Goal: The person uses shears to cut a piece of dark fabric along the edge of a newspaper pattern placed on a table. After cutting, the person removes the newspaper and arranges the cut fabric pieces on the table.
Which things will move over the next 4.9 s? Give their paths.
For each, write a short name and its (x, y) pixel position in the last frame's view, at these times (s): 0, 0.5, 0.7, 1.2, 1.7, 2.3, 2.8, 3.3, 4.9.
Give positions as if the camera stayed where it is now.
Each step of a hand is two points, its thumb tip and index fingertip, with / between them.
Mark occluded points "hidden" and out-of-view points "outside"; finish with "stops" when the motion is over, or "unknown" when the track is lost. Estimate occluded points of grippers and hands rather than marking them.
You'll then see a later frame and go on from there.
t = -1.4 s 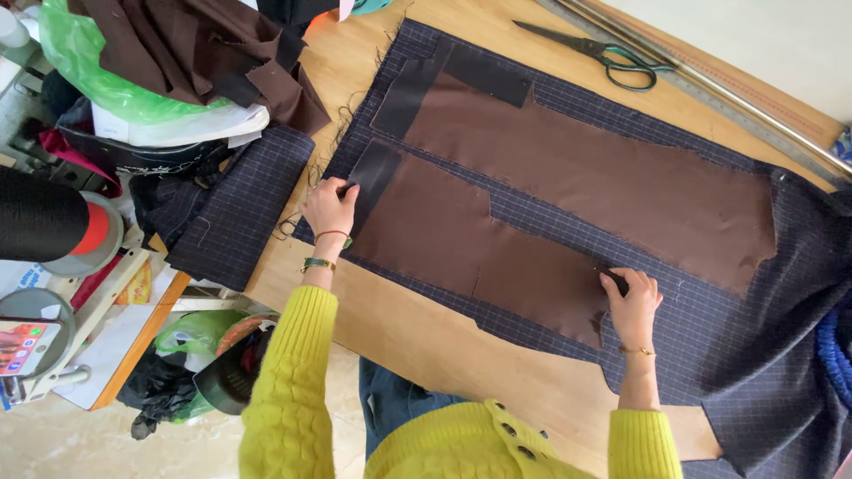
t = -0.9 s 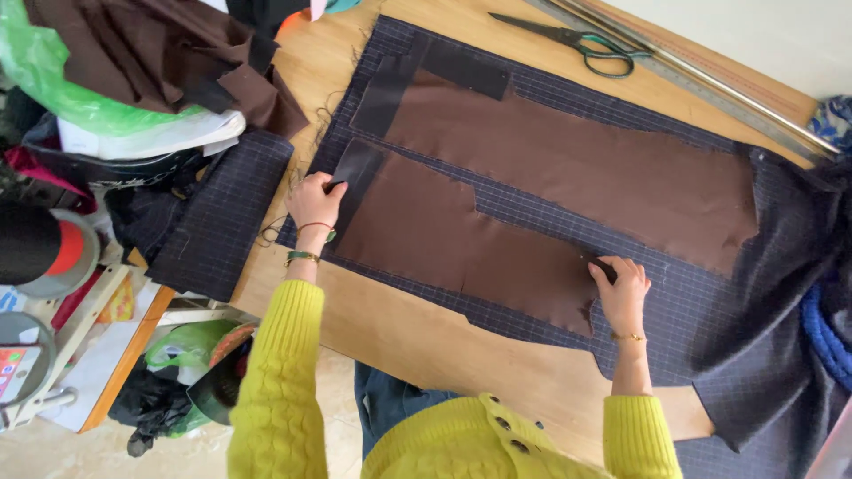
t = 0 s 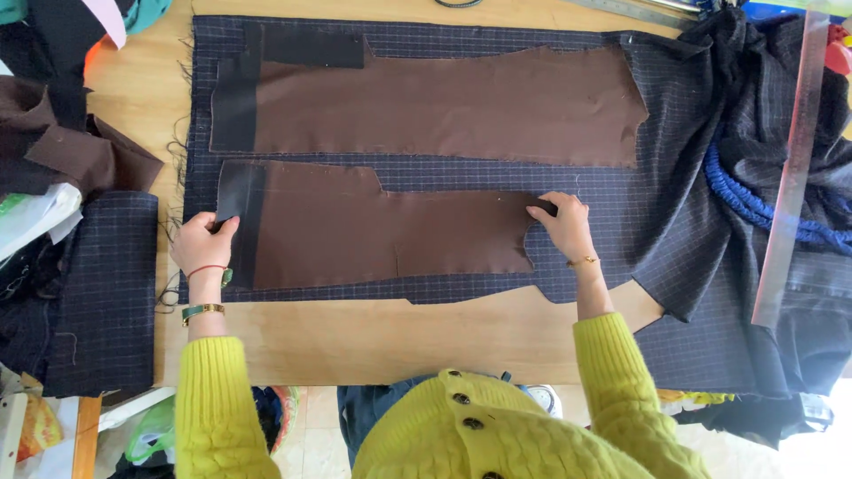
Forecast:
left hand: (240, 218)/(223, 218) (233, 216)/(220, 215) (235, 215)/(221, 215) (226, 220)/(219, 219) (186, 248)/(198, 248) (236, 235)/(225, 238) (235, 236)/(218, 238) (340, 258)/(320, 237) (271, 432)/(270, 464)
right hand: (531, 208)/(536, 202) (539, 208)/(545, 201) (541, 209)/(548, 200) (540, 208)/(547, 198) (541, 204)/(549, 200) (536, 202)/(544, 195) (549, 205)/(555, 200) (567, 237)/(577, 224) (520, 230)/(531, 214)

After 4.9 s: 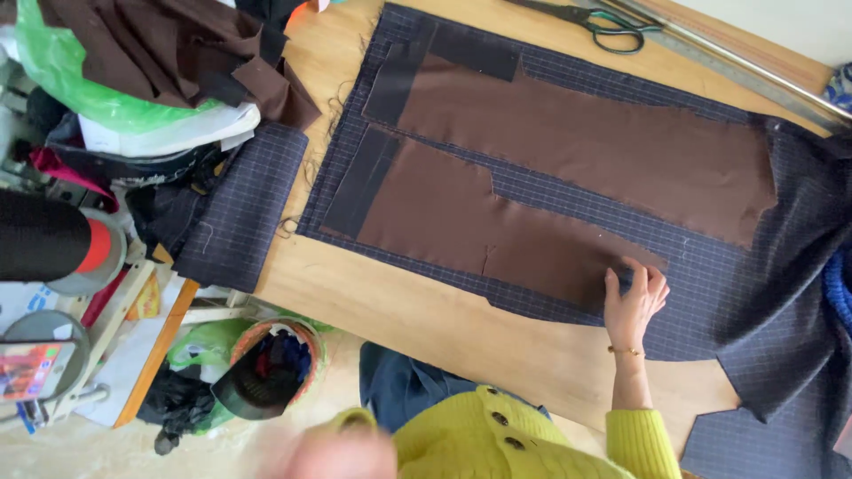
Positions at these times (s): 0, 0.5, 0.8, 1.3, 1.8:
right hand: (608, 274)/(625, 263) (629, 284)/(647, 274) (633, 293)/(650, 283) (629, 297)/(632, 293) (600, 295)/(611, 293)

